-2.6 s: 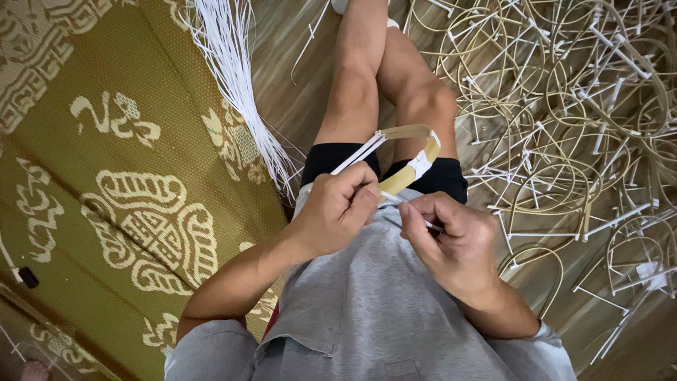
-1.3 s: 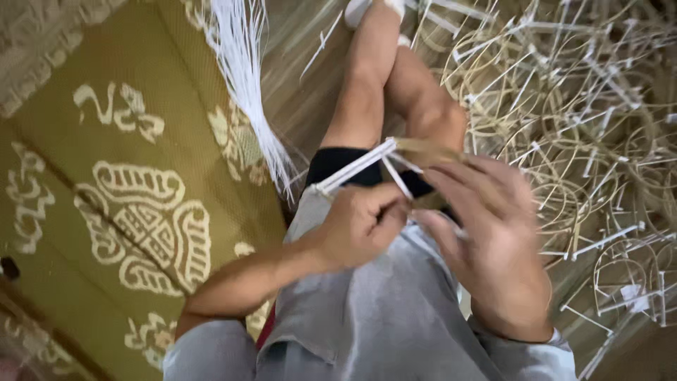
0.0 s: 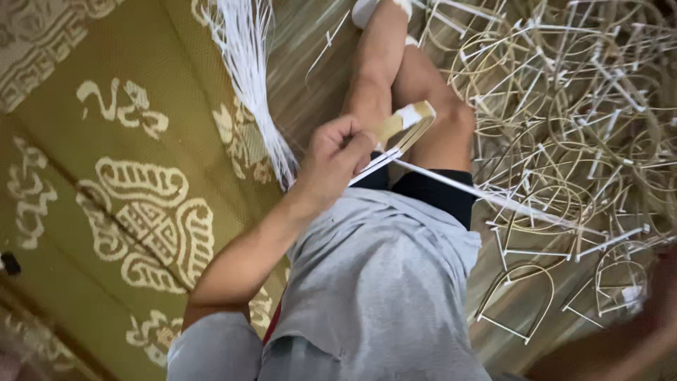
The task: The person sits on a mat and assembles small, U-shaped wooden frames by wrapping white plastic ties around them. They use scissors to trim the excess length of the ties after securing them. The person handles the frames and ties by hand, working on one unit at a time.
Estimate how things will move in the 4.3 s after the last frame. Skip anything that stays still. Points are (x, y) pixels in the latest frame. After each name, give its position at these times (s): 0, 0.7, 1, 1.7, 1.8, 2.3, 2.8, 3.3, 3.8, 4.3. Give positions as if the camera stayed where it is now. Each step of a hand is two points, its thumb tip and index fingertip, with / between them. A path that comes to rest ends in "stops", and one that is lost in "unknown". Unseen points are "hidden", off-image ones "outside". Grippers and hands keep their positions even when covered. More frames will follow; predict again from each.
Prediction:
U-shaped double wooden frame with white bindings: (394, 138) (411, 154) (419, 163) (407, 154) (418, 144) (398, 135) (417, 147) (429, 152) (425, 141) (397, 138)
white plastic tie: (497, 199) (393, 171) (381, 152) (395, 145) (414, 168) (433, 203) (398, 169) (398, 143) (387, 144) (436, 241)
left hand: (370, 136)/(364, 151) (387, 167)/(385, 179) (395, 180)/(394, 193) (406, 180)/(418, 182) (391, 163)/(401, 171) (378, 134)/(374, 148) (399, 165)/(389, 170) (408, 166)/(401, 184) (398, 162)/(400, 174) (376, 139)/(372, 154)
right hand: (632, 235)/(641, 223) (409, 187)/(402, 194) (379, 134)/(378, 137) (393, 157)/(395, 147) (412, 191)/(414, 181) (598, 223)/(572, 218) (407, 182)/(400, 187) (396, 144)/(392, 134) (397, 173)/(397, 161) (592, 233)/(580, 210)

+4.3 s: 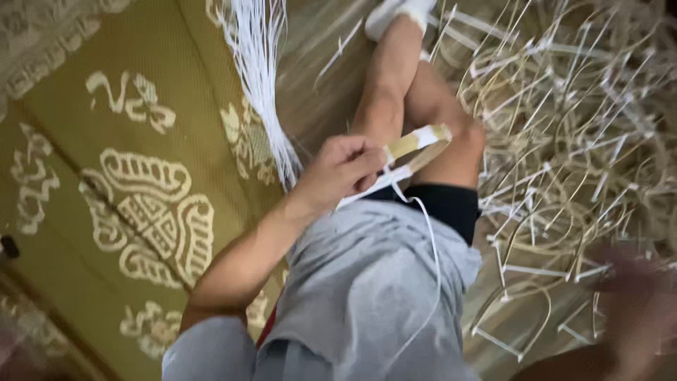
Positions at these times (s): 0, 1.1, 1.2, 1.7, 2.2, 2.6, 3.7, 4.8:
U-shaped double wooden frame with white bindings: (404, 157) (432, 177) (429, 182) (425, 162) (415, 151) (376, 148) (378, 312) (389, 320)
white plastic tie: (436, 259) (405, 258) (399, 257) (425, 185) (418, 151) (422, 146) (309, 277) (309, 271)
left hand: (384, 155)/(379, 170) (406, 191)/(402, 206) (409, 198)/(409, 212) (389, 172)/(397, 184) (386, 160)/(383, 163) (335, 113)/(330, 118) (422, 240)/(425, 230) (404, 258)/(410, 247)
right hand: (588, 259)/(577, 235) (418, 210)/(424, 190) (425, 204)/(434, 177) (409, 237)/(408, 232) (393, 191)/(391, 189) (420, 224)/(414, 216) (446, 235)/(435, 221) (435, 235)/(421, 226)

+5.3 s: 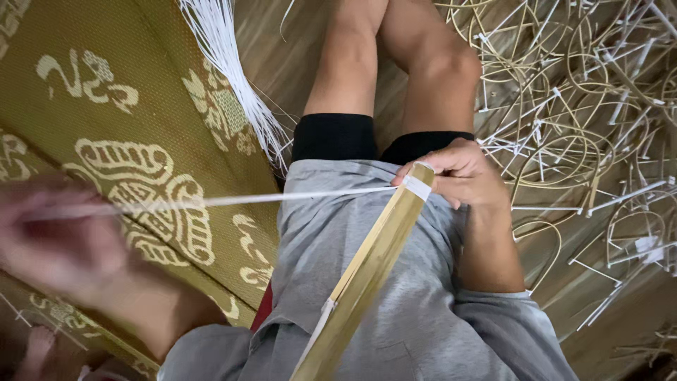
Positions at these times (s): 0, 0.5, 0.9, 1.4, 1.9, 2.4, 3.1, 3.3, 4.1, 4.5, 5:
U-shaped double wooden frame with white bindings: (365, 270) (356, 267) (338, 263) (335, 266) (333, 266) (332, 267) (327, 263) (328, 265) (324, 255) (327, 264) (324, 259)
white plastic tie: (222, 201) (255, 201) (287, 200) (275, 196) (275, 192) (277, 189) (287, 180) (286, 179) (284, 175) (276, 182) (282, 179)
right hand: (419, 180)/(404, 175) (413, 182)/(400, 174) (416, 182)/(410, 171) (420, 189)/(412, 174) (416, 192)/(408, 177) stops

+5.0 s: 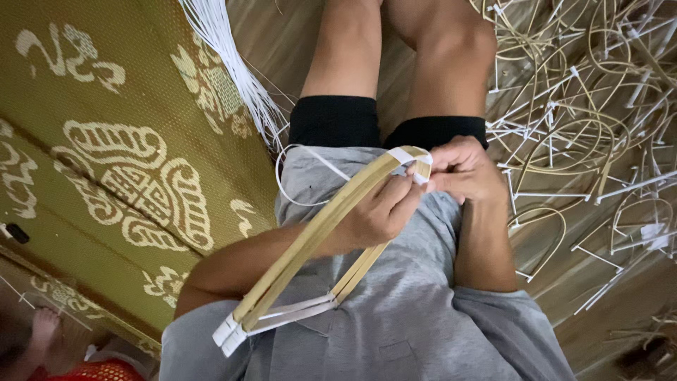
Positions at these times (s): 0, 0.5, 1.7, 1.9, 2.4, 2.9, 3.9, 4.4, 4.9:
U-shaped double wooden frame with white bindings: (326, 249) (335, 258) (326, 255) (331, 254) (337, 260) (321, 256) (315, 246) (263, 146) (301, 120)
white plastic tie: (281, 167) (270, 178) (272, 213) (246, 101) (314, 178) (258, 37) (315, 128) (50, 32) (241, 261)
left hand: (410, 189)/(416, 175) (415, 196)/(420, 175) (409, 157)/(403, 144) (174, 10)/outside (407, 169)/(404, 160) (301, 91)/(295, 65) (376, 133)/(394, 125) (79, 90)/(141, 10) (352, 236)/(360, 218)
right hand: (424, 185)/(418, 170) (427, 186)/(423, 171) (424, 176)/(411, 160) (420, 181)/(409, 151) (419, 179)/(410, 139) (403, 171)/(390, 133) (399, 167)/(383, 131) (547, 146)/(544, 126) (442, 177)/(452, 166)

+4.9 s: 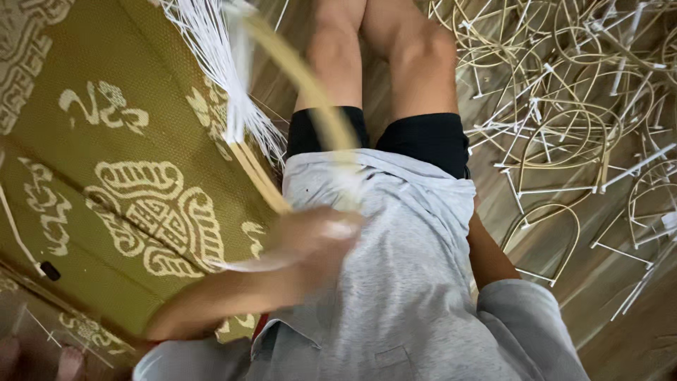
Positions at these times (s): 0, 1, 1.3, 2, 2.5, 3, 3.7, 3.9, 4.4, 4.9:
U-shaped double wooden frame with white bindings: (291, 132) (349, 146) (351, 147) (352, 147) (353, 147) (350, 145) (297, 32) outside outside outside
white plastic tie: (243, 265) (345, 215) (343, 218) (340, 218) (337, 216) (288, 249) (271, 129) (267, 106) (260, 59) (261, 7)
black scissors: hidden (490, 233) (460, 250) (453, 247) (442, 234) (478, 227) (479, 200) (472, 205) (454, 216) (459, 203)
left hand: (347, 236)/(354, 218) (414, 210)/(413, 200) (415, 209)/(413, 205) (413, 207)/(413, 202) (414, 205)/(413, 202) (347, 208)/(343, 204) outside outside (291, 117)/(284, 117) (298, 149)/(292, 152)
right hand: (442, 185)/(451, 174) (469, 230)/(476, 227) (441, 263)/(444, 271) (447, 253)/(445, 283) (439, 233)/(441, 260) (478, 224)/(469, 250) (460, 198)/(455, 218) (454, 204)/(460, 212) (442, 229)/(445, 224) (446, 68)/(461, 63)

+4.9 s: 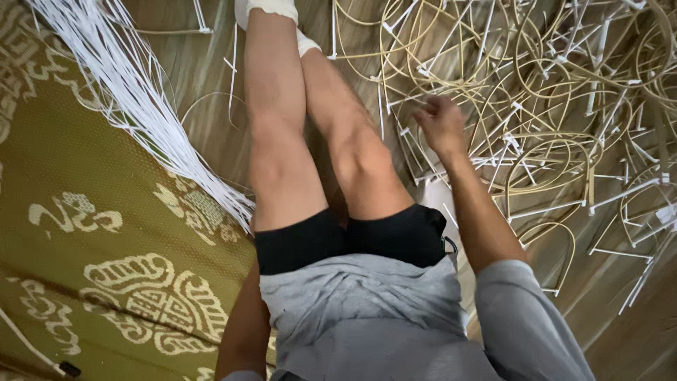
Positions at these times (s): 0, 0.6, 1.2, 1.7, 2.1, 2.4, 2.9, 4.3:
U-shaped wooden frame with white crossbar: hidden hidden (448, 64) (453, 22) (400, 43) (358, 24) outside (205, 110)
second U-shaped wooden frame with white crossbar: hidden hidden (464, 48) (519, 25) (426, 39) (405, 29) (258, 45) (214, 112)
left hand: (277, 206)/(271, 208) (271, 210)/(265, 212) (275, 187)/(268, 189) (297, 155)/(297, 132) (417, 128)/(423, 106) (364, 108)/(371, 87) (207, 60)/(230, 37) (216, 116)/(220, 124)
right hand: (409, 104)/(424, 93) (406, 36)/(418, 34) (447, 10)/(445, 8) (449, 132)/(438, 115) (402, 156)/(397, 139) (367, 141)/(362, 126) (243, 46)/outside (207, 115)/(182, 103)

